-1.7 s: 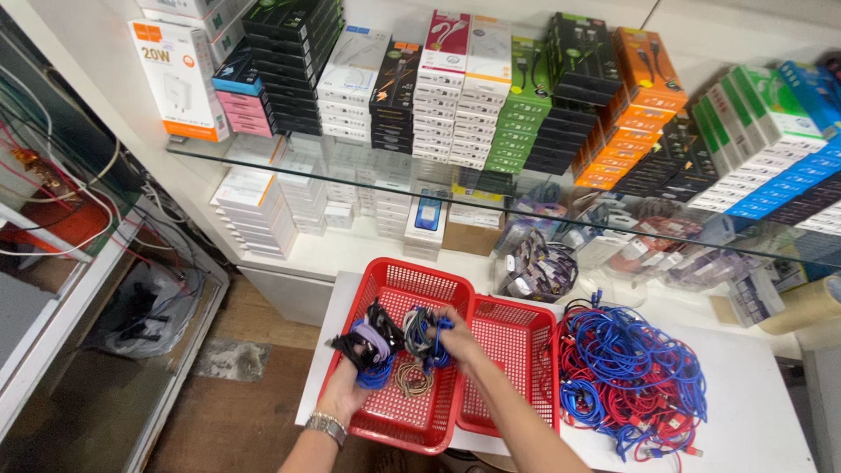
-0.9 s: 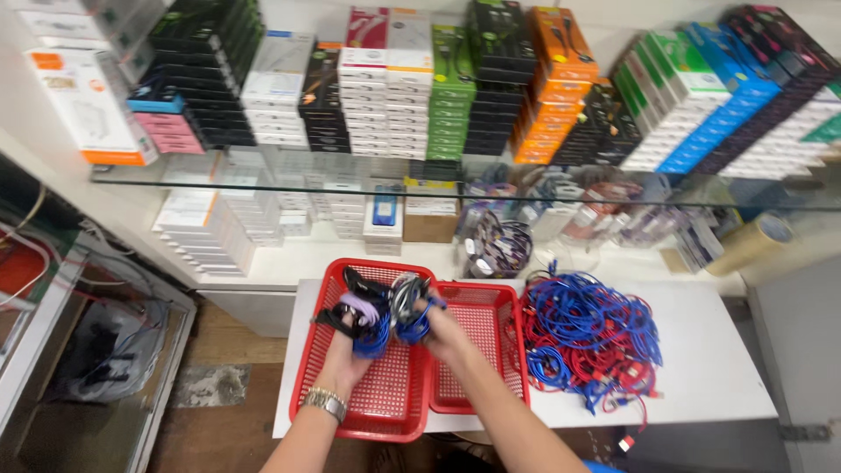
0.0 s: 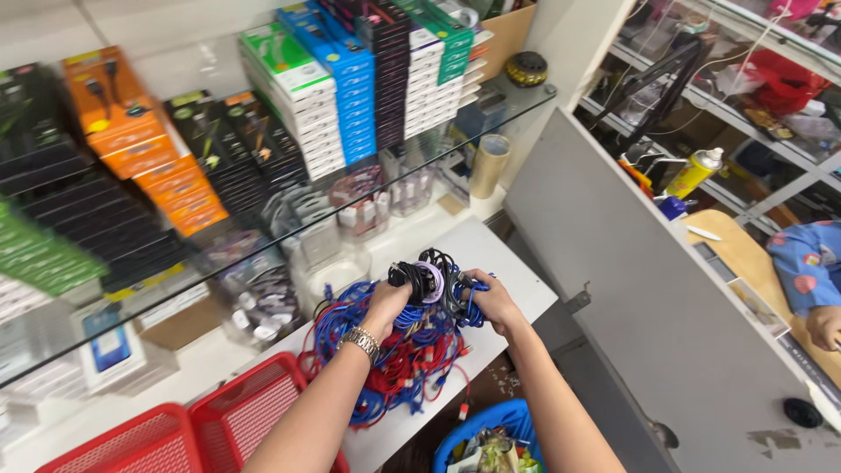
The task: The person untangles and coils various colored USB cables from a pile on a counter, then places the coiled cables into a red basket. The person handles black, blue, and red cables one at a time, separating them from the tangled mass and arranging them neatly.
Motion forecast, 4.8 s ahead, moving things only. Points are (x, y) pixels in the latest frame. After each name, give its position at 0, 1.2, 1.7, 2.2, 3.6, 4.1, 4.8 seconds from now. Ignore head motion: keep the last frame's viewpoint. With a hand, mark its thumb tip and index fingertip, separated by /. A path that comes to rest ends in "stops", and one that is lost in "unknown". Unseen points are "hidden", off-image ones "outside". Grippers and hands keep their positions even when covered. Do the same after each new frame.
bundle of black, lilac and blue coiled cables: (420, 282) (448, 293) (457, 303) stops
bundle of blue and grey coiled cables: (467, 297) (486, 282) (494, 276) stops
black USB cable: hidden hidden (481, 267) (445, 273) (323, 313) (322, 312) (339, 274)
left hand: (414, 284)/(413, 288) (424, 289)/(421, 278) (425, 295)/(419, 287) (426, 267)/(427, 274) (287, 335)/(293, 338) (288, 340)/(277, 345) (300, 316)/(302, 328)
right hand: (462, 295)/(458, 281) (473, 308)/(478, 276) (489, 269)/(487, 259) (466, 265)/(461, 257) (359, 302)/(357, 307) (373, 288)/(373, 293) (403, 237)/(395, 244)

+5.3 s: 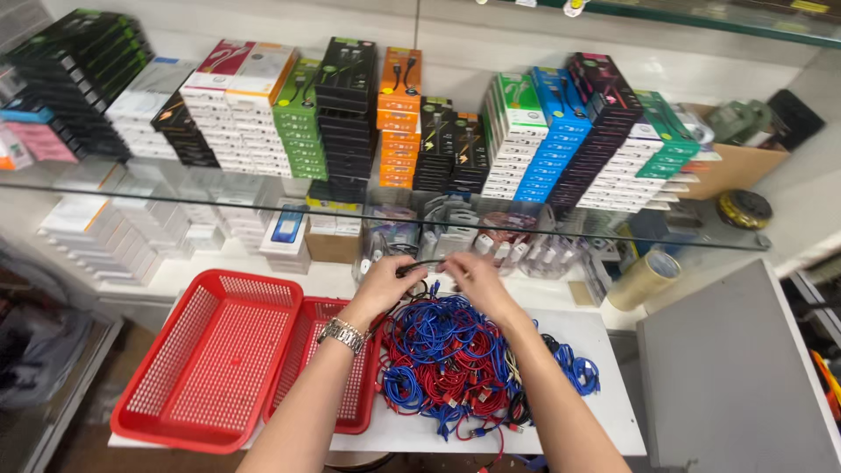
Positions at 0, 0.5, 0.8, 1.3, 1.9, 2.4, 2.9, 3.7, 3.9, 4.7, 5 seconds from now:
black USB cable: (423, 267) (428, 274) (428, 286) (446, 267) (448, 273) (413, 283) (422, 279) (413, 269) (413, 256) (446, 260) (448, 271)
left hand: (425, 271)/(422, 274) (411, 267)/(419, 271) (430, 292)/(436, 293) (386, 277)/(393, 272) (434, 275)/(448, 279) (385, 258)/(395, 243) (422, 293)/(415, 271) (387, 243)/(395, 241) (389, 249)/(392, 245) (435, 272)/(435, 268) (432, 268)/(437, 282)
right hand: (446, 265)/(440, 268) (452, 258)/(445, 257) (430, 276)/(424, 277) (479, 246)/(474, 247) (440, 276)/(439, 280) (427, 291)/(420, 299) (429, 260)/(420, 254) (427, 313)/(425, 306) (427, 281)/(424, 285) (463, 232)/(444, 243) (443, 246)/(443, 243)

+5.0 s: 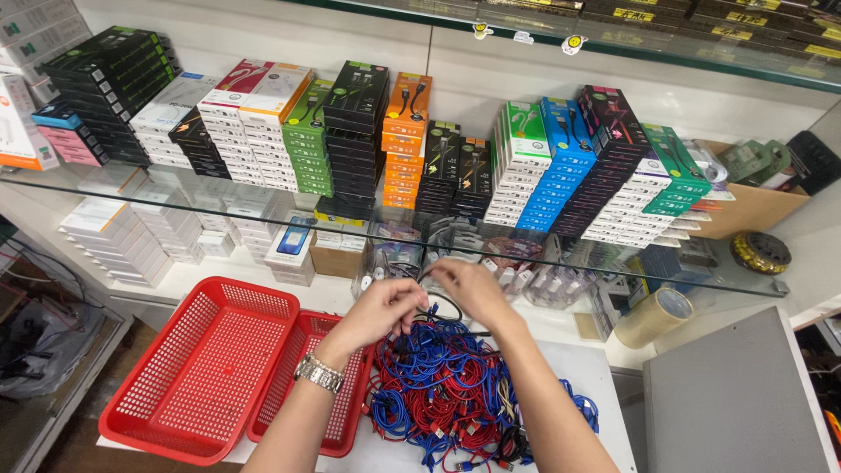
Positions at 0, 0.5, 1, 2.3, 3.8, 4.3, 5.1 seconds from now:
black USB cable: (436, 300) (383, 323) (397, 290) (402, 286) (359, 316) (402, 307) (393, 314)
left hand: (420, 297)/(424, 310) (323, 265)/(332, 269) (259, 285)/(268, 287) (375, 279)/(386, 287) (293, 280)/(306, 272) (381, 311)/(398, 317) (372, 302)/(385, 330)
right hand: (434, 274)/(434, 270) (462, 295)/(455, 309) (526, 320)/(519, 324) (435, 293)/(446, 252) (397, 339)/(395, 338) (433, 271)/(432, 263) (402, 293)/(400, 292)

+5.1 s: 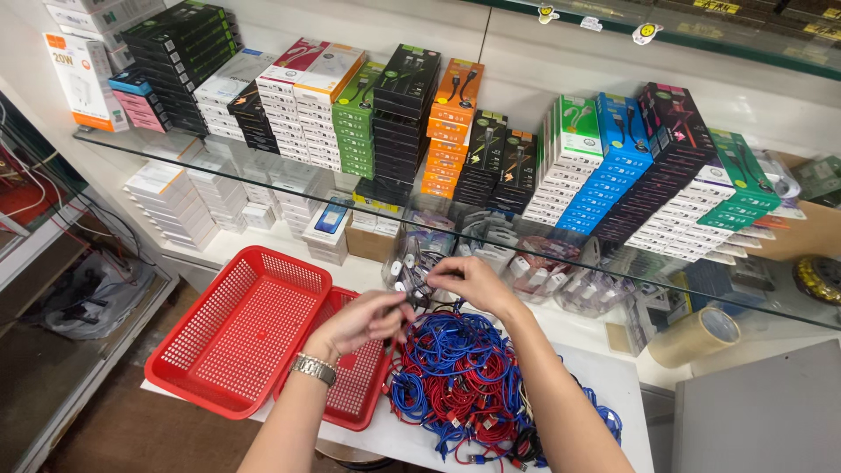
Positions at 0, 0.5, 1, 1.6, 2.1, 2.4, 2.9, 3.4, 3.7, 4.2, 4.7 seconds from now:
black USB cable: (420, 300) (368, 279) (352, 255) (383, 329) (390, 290) (392, 273) (421, 302) (436, 309) (437, 312) (370, 310) (344, 320)
left hand: (402, 286)/(412, 314) (370, 270)/(369, 288) (322, 244)/(330, 245) (383, 324)/(381, 351) (378, 262)/(393, 268) (407, 272)/(405, 273) (428, 294)/(431, 307) (440, 289)/(441, 293) (421, 306)/(430, 298) (378, 300)/(370, 298) (335, 338)/(331, 335)
right hand: (432, 280)/(430, 279) (428, 276)/(423, 274) (410, 290)/(408, 295) (437, 292)/(428, 289) (408, 321)/(399, 318) (413, 313)/(406, 310) (436, 309)/(426, 291) (448, 300)/(437, 294) (438, 298)/(433, 295) (385, 315)/(382, 303) (356, 327)/(360, 320)

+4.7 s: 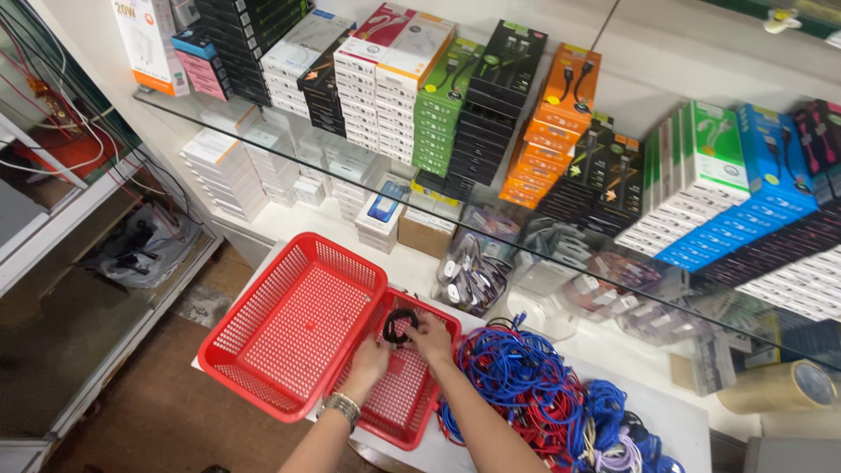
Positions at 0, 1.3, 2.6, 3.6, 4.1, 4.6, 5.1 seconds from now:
blue USB cable: hidden (511, 342) (575, 335) (586, 354) (593, 349) (585, 323) (572, 332)
left hand: (386, 340)/(380, 334) (503, 337)/(502, 326) (578, 342)/(574, 314) (573, 327)/(575, 337) (453, 260)/(466, 269) (592, 332)/(587, 311) (511, 301)/(509, 301)
right hand: (407, 329)/(411, 321) (508, 353)/(517, 349) (603, 358)/(592, 350) (603, 366)/(602, 359) (759, 404)/(754, 400) (586, 336)/(573, 326) (675, 351)/(658, 345)

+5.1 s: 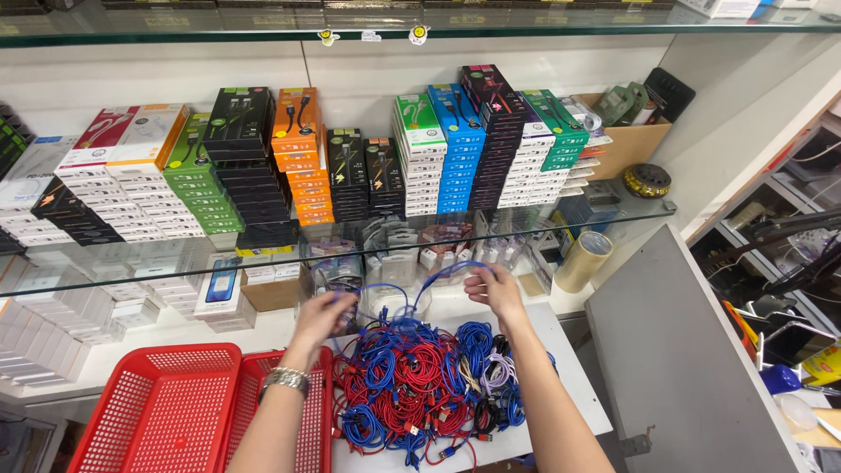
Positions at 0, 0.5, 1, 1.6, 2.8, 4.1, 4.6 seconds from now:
blue USB cable: (411, 297) (419, 301) (401, 310) (413, 309) (353, 307) (502, 320) (495, 303)
left hand: (352, 300)/(354, 301) (298, 286)/(302, 284) (369, 290)/(383, 292) (278, 332)/(293, 326) (289, 360)/(299, 360) (382, 348)/(384, 348) (415, 349)/(407, 349)
right hand: (484, 269)/(474, 271) (550, 271)/(533, 267) (426, 316)/(421, 281) (512, 252)/(497, 254) (431, 251)/(415, 263) (526, 270)/(522, 261) (547, 310)/(564, 295)

